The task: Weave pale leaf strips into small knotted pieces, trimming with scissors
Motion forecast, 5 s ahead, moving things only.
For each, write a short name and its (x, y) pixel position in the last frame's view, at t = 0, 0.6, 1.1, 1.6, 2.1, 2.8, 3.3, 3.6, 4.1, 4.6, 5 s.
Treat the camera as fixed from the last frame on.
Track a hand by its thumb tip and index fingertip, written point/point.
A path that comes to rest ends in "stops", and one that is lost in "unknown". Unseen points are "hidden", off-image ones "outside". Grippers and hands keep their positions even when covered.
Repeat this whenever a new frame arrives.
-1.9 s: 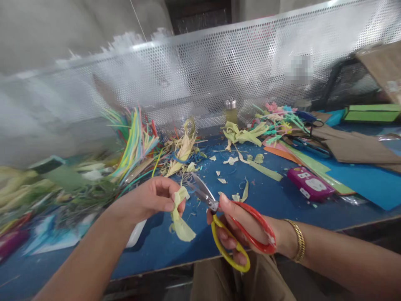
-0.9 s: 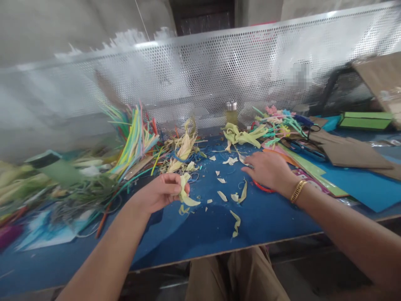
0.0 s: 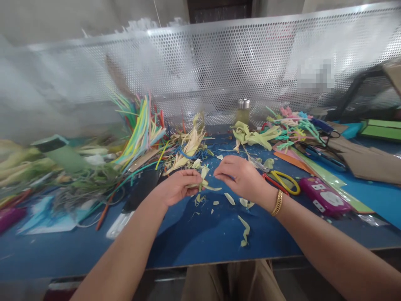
knotted pale leaf piece: (204, 181) (208, 193) (212, 191) (215, 188) (204, 177) (210, 186) (221, 188) (210, 173) (207, 170) (210, 172) (210, 177)
left hand: (206, 180)/(199, 180) (211, 194)/(208, 192) (210, 189)/(203, 180) (212, 190)/(214, 182) (204, 176)/(200, 173) (211, 187)/(209, 180) (216, 187)/(208, 171) (206, 172)/(201, 164) (207, 173)/(203, 170) (213, 177)/(209, 173) (207, 177)/(209, 177)
right hand: (217, 176)/(216, 180) (205, 179)/(209, 186) (206, 181)/(209, 180) (212, 183)/(210, 180) (215, 178)/(217, 179) (207, 180)/(210, 184) (215, 180)/(217, 180) (214, 177)/(216, 178) (210, 177)/(210, 181) (216, 175)/(218, 177) (217, 178)/(219, 176)

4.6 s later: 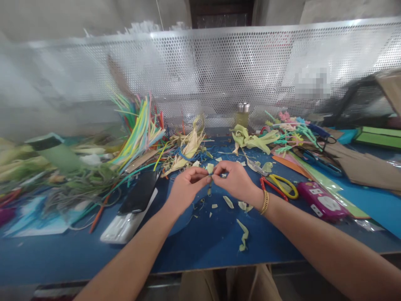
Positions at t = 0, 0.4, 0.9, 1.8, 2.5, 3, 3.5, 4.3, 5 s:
knotted pale leaf piece: (210, 175) (209, 180) (213, 181) (204, 190) (209, 179) (211, 180) (209, 181) (205, 184) (204, 186)
left hand: (212, 179)/(208, 175) (207, 179)/(209, 179) (211, 183)/(207, 188) (207, 180)/(204, 185) (205, 179)/(199, 186) (209, 181)/(203, 187) (208, 175)/(201, 175) (207, 178)/(198, 182) (205, 180)/(197, 184)
right hand: (216, 177)/(217, 180) (216, 180)/(219, 179) (218, 182)/(220, 181) (208, 189)/(211, 197) (218, 176)/(219, 179) (217, 180)/(219, 181) (215, 180)/(218, 180) (215, 178)/(218, 180) (217, 182)/(220, 184)

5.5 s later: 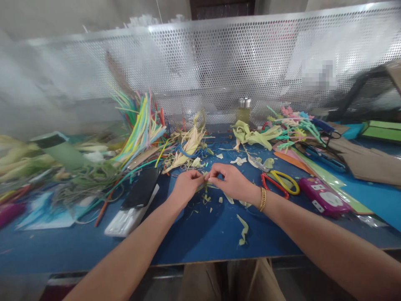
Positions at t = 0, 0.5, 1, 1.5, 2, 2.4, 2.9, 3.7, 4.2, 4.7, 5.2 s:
knotted pale leaf piece: (206, 183) (205, 186) (206, 189) (207, 188) (206, 189) (205, 190) (207, 190) (207, 191) (205, 192) (209, 194) (210, 191)
left hand: (207, 176)/(202, 183) (204, 179)/(204, 186) (205, 187)/(204, 186) (201, 188)/(201, 188) (196, 186)/(200, 184) (200, 183)/(198, 186) (208, 185)/(204, 188) (207, 188)/(205, 188) (206, 191)/(203, 187) (203, 186)/(207, 185) (205, 184)/(207, 186)
right hand: (212, 180)/(214, 182) (211, 187)/(211, 188) (212, 189)/(211, 189) (214, 188)/(215, 191) (216, 188)/(215, 192) (215, 188)/(214, 193) (214, 190)/(213, 191) (212, 184)/(208, 179) (208, 192)/(210, 193) (210, 191)/(207, 179) (212, 183)/(209, 186)

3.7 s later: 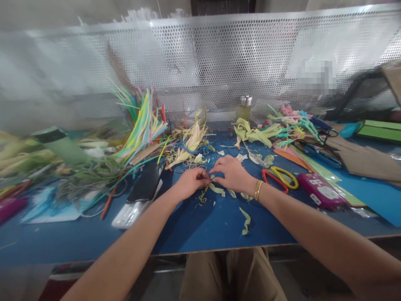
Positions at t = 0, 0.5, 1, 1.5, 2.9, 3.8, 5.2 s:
left hand: (210, 182)/(209, 182) (210, 185)/(206, 182) (207, 181)/(210, 180) (209, 179)/(210, 181) (206, 180)/(209, 182) (204, 180)/(204, 181) (202, 177)/(199, 182)
right hand: (215, 179)/(211, 174) (211, 186)/(213, 187) (213, 185)/(210, 174) (215, 178)/(212, 181) (215, 176)/(216, 178) (219, 187)/(220, 190) (223, 192)/(219, 194)

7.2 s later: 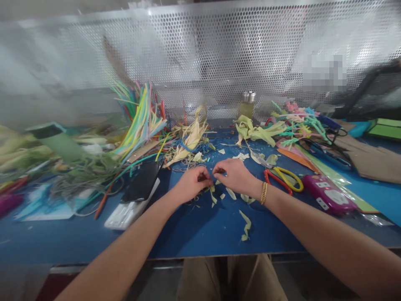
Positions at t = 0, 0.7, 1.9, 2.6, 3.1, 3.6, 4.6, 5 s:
knotted pale leaf piece: (212, 190) (208, 185) (206, 181) (208, 181) (204, 182) (202, 180) (211, 166) (213, 164)
left hand: (213, 184)/(208, 182) (213, 181)/(204, 178) (209, 173)/(211, 170) (211, 176)/(211, 174) (206, 172)/(207, 174) (199, 169)/(199, 172) (209, 165)/(207, 166) (212, 173)/(205, 158)
right hand: (216, 175)/(215, 176) (216, 180)/(216, 182) (215, 175)/(212, 175) (215, 172)/(215, 174) (215, 178)/(215, 182) (214, 178)/(214, 182) (209, 175)/(212, 165) (215, 167)/(218, 159)

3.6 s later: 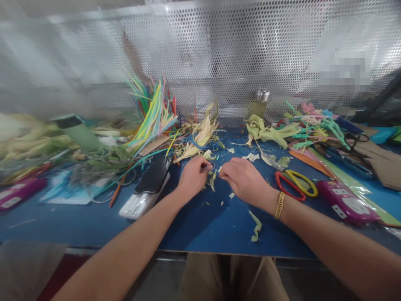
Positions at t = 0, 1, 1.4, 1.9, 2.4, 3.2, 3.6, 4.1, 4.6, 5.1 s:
knotted pale leaf piece: (212, 177) (223, 164) (225, 163) (233, 157) (228, 159) stops
left hand: (209, 167)/(209, 169) (221, 163)/(220, 164) (225, 171)/(217, 156) (236, 161)/(233, 155) (232, 165)/(228, 158) (232, 162)/(227, 160) stops
right hand: (225, 176)/(225, 181) (221, 173)/(224, 163) (228, 165)/(230, 158) (236, 156)/(240, 149) (231, 161)/(232, 160) (235, 160)/(233, 161) (231, 154)/(233, 154) (232, 157)/(233, 161) (230, 164)/(230, 165) (233, 162)/(230, 156)

